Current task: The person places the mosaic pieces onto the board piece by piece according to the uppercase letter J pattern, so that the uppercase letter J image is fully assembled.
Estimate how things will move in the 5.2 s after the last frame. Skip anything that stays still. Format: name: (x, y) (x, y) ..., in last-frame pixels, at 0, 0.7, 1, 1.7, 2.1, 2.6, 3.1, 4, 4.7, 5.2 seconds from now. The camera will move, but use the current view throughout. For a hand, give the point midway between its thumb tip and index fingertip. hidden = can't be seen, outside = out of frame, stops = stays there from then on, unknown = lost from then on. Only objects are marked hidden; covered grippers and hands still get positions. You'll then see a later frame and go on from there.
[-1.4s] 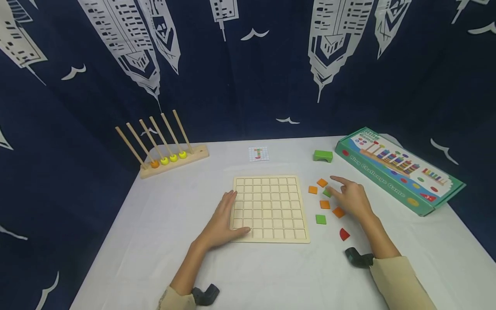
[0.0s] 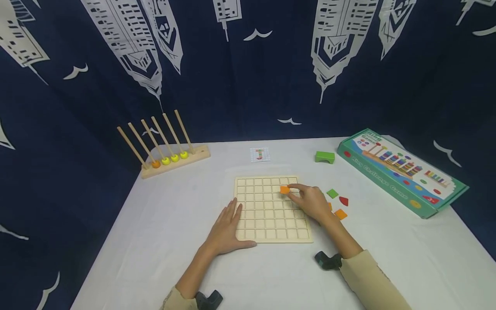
orange square tile: (284, 189) (261, 189) stops
green square tile: (332, 194) (332, 194) (332, 194) (332, 194) (332, 194) (332, 194) (332, 194) (291, 194) (269, 188) (267, 188)
right hand: (293, 190) (268, 189) (266, 188) (276, 190) (312, 190) (338, 190) (339, 196) (298, 194) (275, 188) (274, 188)

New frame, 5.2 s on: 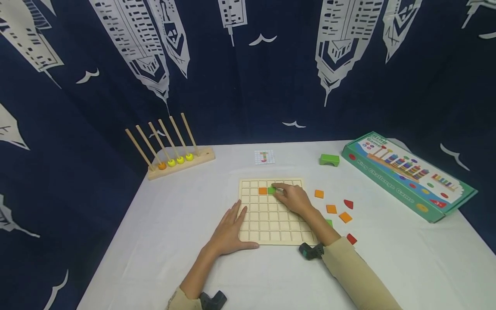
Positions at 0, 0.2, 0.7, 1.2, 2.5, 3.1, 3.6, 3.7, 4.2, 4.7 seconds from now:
orange square tile: (319, 194) (319, 194) (319, 194) (319, 193) (281, 190) stops
orange square tile: (331, 208) (331, 208) (331, 208) (331, 208) (331, 208) (331, 208) (331, 208) (331, 208) (331, 208) (318, 205)
right hand: (278, 190) (282, 191) (315, 191) (328, 195) (288, 190) (289, 190) (320, 199) (327, 201) (339, 210) (325, 206)

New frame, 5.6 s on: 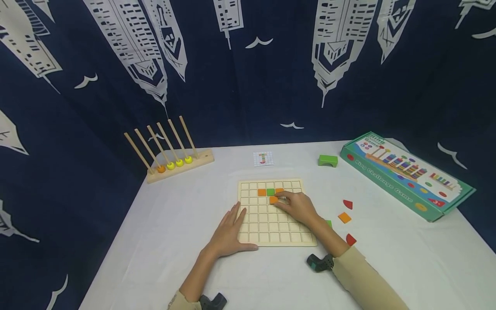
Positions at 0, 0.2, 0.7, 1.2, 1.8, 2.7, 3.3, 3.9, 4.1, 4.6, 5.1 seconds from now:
green square tile: (329, 223) (329, 223) (329, 223) (329, 223) (329, 223) (291, 210) (272, 207) stops
right hand: (281, 200) (279, 199) (279, 197) (310, 203) (333, 222) (297, 212) (278, 208) (282, 206) (297, 206) (345, 215) (351, 218)

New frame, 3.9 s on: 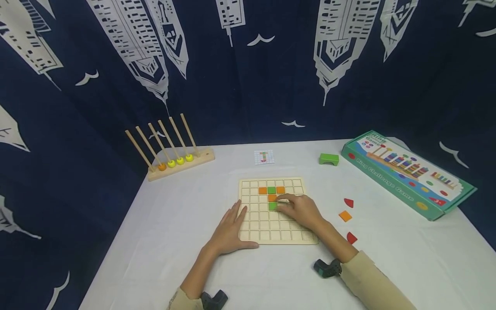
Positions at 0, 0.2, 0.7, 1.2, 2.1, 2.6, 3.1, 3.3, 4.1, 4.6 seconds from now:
orange square tile: (345, 216) (345, 216) (345, 216) (345, 214) (294, 210) (274, 214) stops
right hand: (283, 204) (298, 204) (346, 214) (352, 217) (300, 211) (279, 215) (279, 215) (281, 215) (355, 203) (350, 202)

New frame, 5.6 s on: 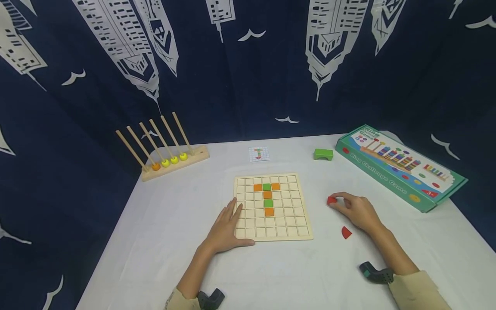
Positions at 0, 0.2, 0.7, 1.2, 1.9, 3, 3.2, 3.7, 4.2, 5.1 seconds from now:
red quarter-circle tile: (332, 201) (310, 209) (272, 221) stops
red quarter-circle tile: (346, 232) (346, 232) (346, 232) (346, 232) (346, 232) (330, 207) (331, 201) (328, 200) (328, 202) (261, 221)
right hand: (336, 202) (315, 209) (276, 222) (274, 222) (335, 227) (337, 207) (337, 202) (334, 200) (336, 203) (267, 223)

